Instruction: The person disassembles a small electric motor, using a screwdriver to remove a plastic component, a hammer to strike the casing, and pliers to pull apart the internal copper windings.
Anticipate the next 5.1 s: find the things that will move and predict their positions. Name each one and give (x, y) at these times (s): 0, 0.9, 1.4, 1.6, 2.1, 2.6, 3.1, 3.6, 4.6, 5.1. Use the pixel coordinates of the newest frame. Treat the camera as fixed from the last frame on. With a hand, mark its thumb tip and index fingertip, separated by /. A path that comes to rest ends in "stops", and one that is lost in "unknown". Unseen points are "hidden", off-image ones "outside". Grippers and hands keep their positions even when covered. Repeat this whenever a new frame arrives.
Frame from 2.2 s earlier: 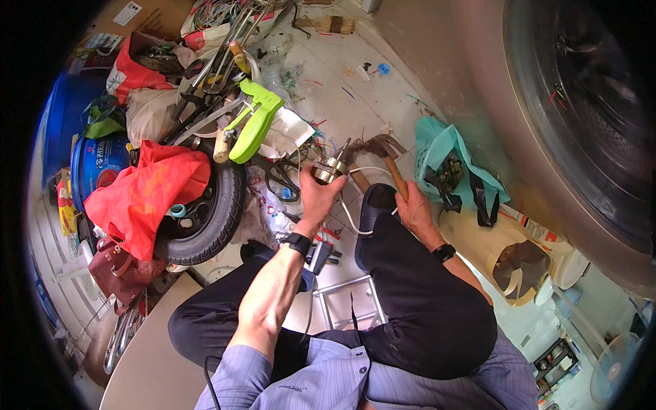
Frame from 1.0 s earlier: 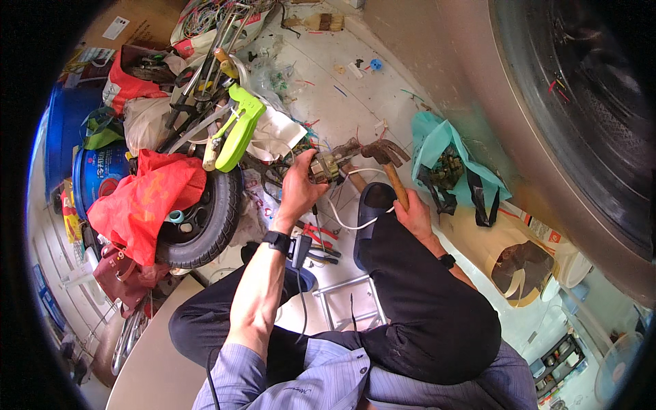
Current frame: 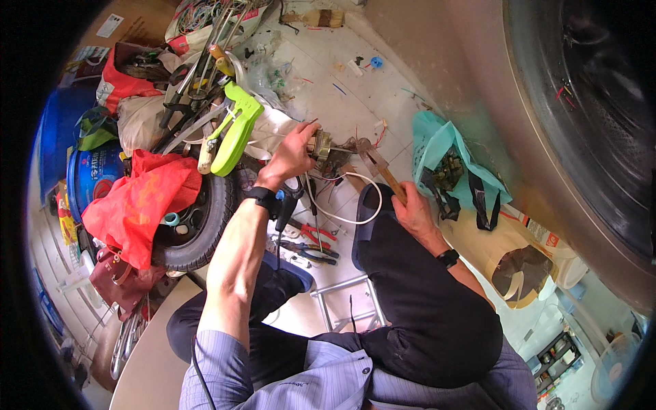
wooden-handled claw hammer: (382, 170) (386, 174) (382, 172) (381, 172) (382, 169) (386, 167) (368, 192) (371, 184) (388, 173) (381, 176)
metal motor housing with rotor shaft: (322, 145) (327, 143) (326, 142) (328, 140) (331, 138) (332, 138) (334, 137) (334, 140) (320, 165) (318, 168)
left hand: (309, 156)/(320, 124) (319, 153)/(322, 124) (321, 143)/(322, 124) (325, 137)/(325, 123) (330, 134)/(329, 122) (332, 134)/(332, 121) (334, 134)/(333, 123) (329, 136)/(330, 122) (313, 173)/(313, 144) (311, 186)/(304, 153)

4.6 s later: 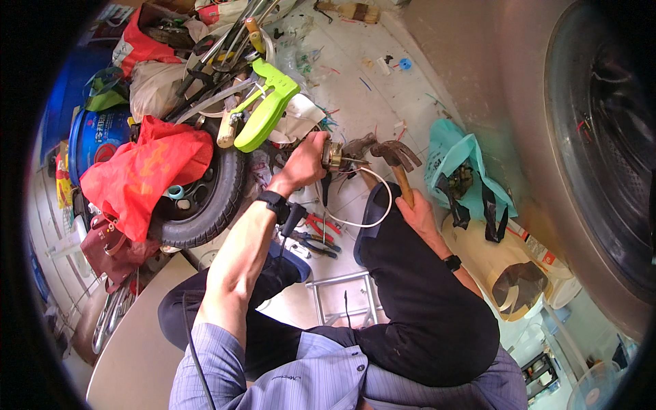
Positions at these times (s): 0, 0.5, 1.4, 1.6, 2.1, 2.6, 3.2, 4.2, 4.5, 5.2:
wooden-handled claw hammer: (400, 174) (392, 176) (387, 175) (386, 173) (384, 174) (381, 171) (380, 173) (387, 172) (392, 176) (390, 179)
metal motor housing with rotor shaft: (334, 157) (331, 160) (331, 163) (332, 164) (332, 164) (332, 166) (332, 163) (330, 159) (329, 156) (331, 173)
left hand: (325, 164)/(329, 135) (321, 177)/(320, 143) (327, 183)/(322, 152) (325, 181)/(322, 152) (325, 180)/(322, 151) (325, 180)/(323, 152) (325, 182)/(323, 154) (325, 174)/(320, 145) (327, 167)/(319, 138) (328, 171)/(322, 156)
right hand: (398, 199)/(405, 199) (396, 202)/(405, 200) (393, 202)/(403, 199) (390, 197)/(400, 193) (386, 194)/(394, 189) (389, 194)/(399, 190) (389, 196)/(400, 192) (392, 198)/(402, 197) (393, 202)/(402, 201) (393, 206)/(403, 202)

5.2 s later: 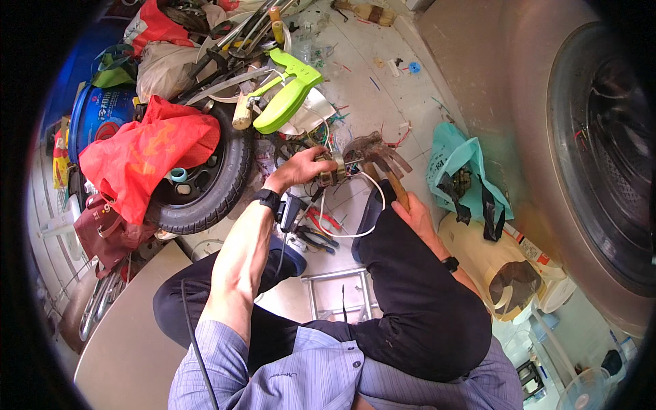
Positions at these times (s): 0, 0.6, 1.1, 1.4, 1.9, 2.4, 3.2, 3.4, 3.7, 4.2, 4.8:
wooden-handled claw hammer: (393, 177) (398, 179) (401, 181) (396, 182) (397, 181) (395, 180) (387, 176) (389, 173) (391, 174) (388, 171) (402, 164)
metal motor housing with rotor shaft: (335, 168) (341, 161) (344, 151) (342, 144) (340, 142) (339, 151) stops
left hand: (333, 166)/(326, 152) (338, 154)/(329, 137) (344, 126)/(338, 141) (334, 121)/(331, 136) (337, 129)/(328, 124) (334, 132)/(325, 140) (325, 137)/(318, 149) (323, 138)/(317, 150) (324, 138)/(316, 150) (326, 139)/(318, 149) (327, 139)/(323, 154)
right hand: (394, 204)/(403, 201) (397, 204)/(404, 202) (398, 205)/(406, 205) (396, 205)/(404, 204) (396, 204)/(404, 203) (395, 205)/(403, 203) (392, 197)/(400, 192) (394, 195)/(402, 191) (395, 196)/(402, 191) (393, 189)/(400, 185) (402, 184)/(412, 184)

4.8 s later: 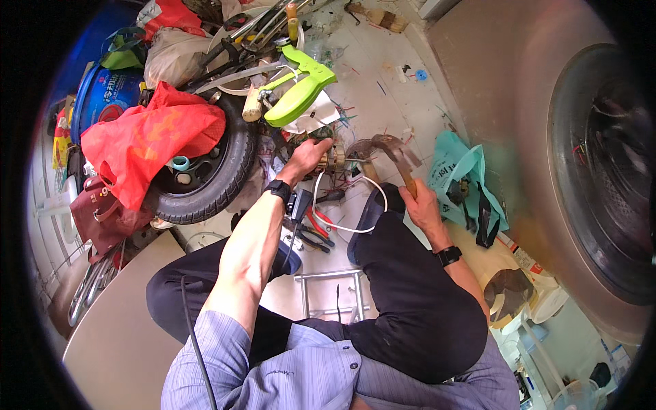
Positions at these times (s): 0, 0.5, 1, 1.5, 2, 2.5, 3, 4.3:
wooden-handled claw hammer: (403, 169) (407, 171) (407, 183) stops
dark-handled combination pliers: (311, 236) (311, 236) (311, 236) (311, 236) (311, 236) (311, 236) (310, 230) (253, 238)
metal motor housing with rotor shaft: (338, 156) (329, 171) (318, 196) (207, 279) (157, 235) (142, 220) (144, 207) (195, 234)
copper-wound motor stator: hidden (315, 171) (292, 199) (178, 281) (170, 264) (164, 266) (161, 237) (208, 263)
brass-colored motor end cap: hidden (305, 173) (274, 202) (165, 284) (166, 270) (166, 258) (168, 247) (212, 273)
left hand: (331, 139)/(325, 154) (311, 151)/(322, 162) (273, 163)/(306, 178) (137, 258)/(174, 259) (116, 225)/(153, 212) (105, 217)/(151, 184) (118, 201)/(144, 194) (160, 200)/(214, 231)
right hand: (402, 189)/(412, 189) (400, 193)/(406, 194) (428, 247)/(424, 212) (253, 351)/(268, 324) (335, 190)/(344, 189) (316, 228)/(319, 220) (303, 235)/(306, 243) (295, 280)/(284, 248)

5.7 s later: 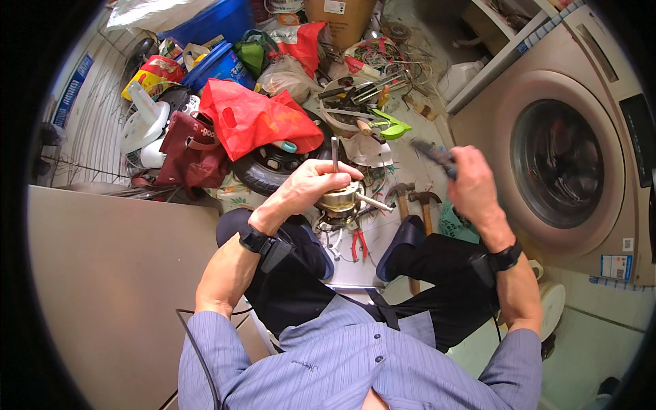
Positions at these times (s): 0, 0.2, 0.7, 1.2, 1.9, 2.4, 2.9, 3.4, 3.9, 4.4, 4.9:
dark-handled combination pliers: (437, 157) (411, 164) (397, 199) (413, 159) (442, 123) (392, 157) (389, 166) (466, 104) (424, 137) (443, 138) (397, 162)
metal motor housing with rotor shaft: (339, 193) (345, 183) (348, 150) (347, 166) (366, 185) (371, 186) (374, 178) (376, 179) (379, 179) (380, 156) (365, 140)
copper-wound motor stator: (338, 209) (347, 201) (348, 163) hidden hidden hidden hidden hidden hidden (364, 170) (361, 155)
brass-colored motor end cap: (338, 217) (348, 210) (352, 176) hidden hidden hidden hidden hidden hidden (369, 185) (369, 168)
left hand: (353, 178)/(362, 178) (351, 166)/(363, 166) (324, 136)/(352, 142) (362, 186)/(353, 150) (372, 209)/(368, 169) (374, 210)/(371, 169) (378, 203)/(371, 162) (378, 204)/(372, 160) (382, 202)/(375, 161) (355, 147)/(365, 141) (354, 140)/(358, 129)
right hand: (448, 177)/(449, 158) (430, 181)/(430, 167) (403, 215)/(404, 211) (416, 182)/(418, 157) (438, 142)/(436, 122) (425, 161)/(419, 146) (420, 167)/(417, 150) (437, 143)/(439, 119) (433, 153)/(432, 126) (411, 149)/(422, 144) (373, 163)/(366, 151)

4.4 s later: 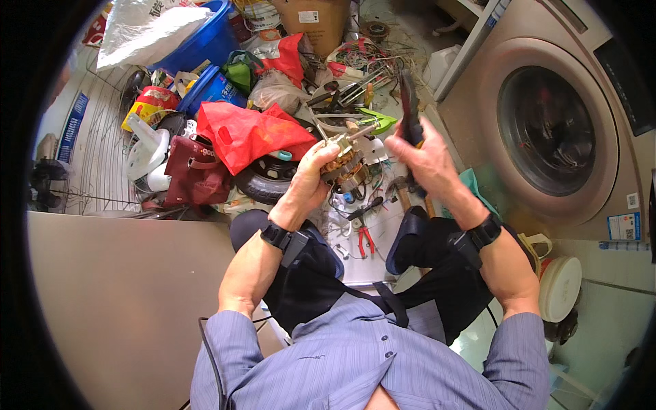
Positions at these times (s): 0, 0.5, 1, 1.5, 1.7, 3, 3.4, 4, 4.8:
dark-handled combination pliers: (411, 123) (372, 154) (379, 140) (389, 144) (394, 143) (399, 138) (413, 136) (408, 140) (420, 127)
metal motor housing with rotor shaft: (341, 149) (326, 137) (269, 120) (282, 124) (285, 124) (326, 166) (354, 214) (348, 207) (348, 207)
copper-wound motor stator: (347, 167) (341, 153) (345, 143) (355, 150) (362, 148) (375, 141) (380, 147) (376, 148) (350, 145)
brass-colored motor end cap: (354, 180) (350, 165) (367, 145) (371, 155) (377, 155) (392, 149) (398, 148) (394, 147) (399, 138)
left hand: (334, 147)/(345, 140) (331, 140)/(336, 130) (261, 113)/(270, 107) (263, 119)/(281, 114) (262, 120)/(290, 111) (334, 155)/(335, 156) (355, 216)/(341, 200) (345, 141)/(349, 146) (338, 153)/(357, 124)
right hand: (385, 139)/(396, 133) (350, 158)/(346, 149) (350, 159)/(363, 136) (375, 150)/(371, 151) (384, 145)/(374, 148) (403, 132)/(382, 137) (400, 147)/(393, 144) (382, 162)/(391, 135) (409, 139)/(397, 129)

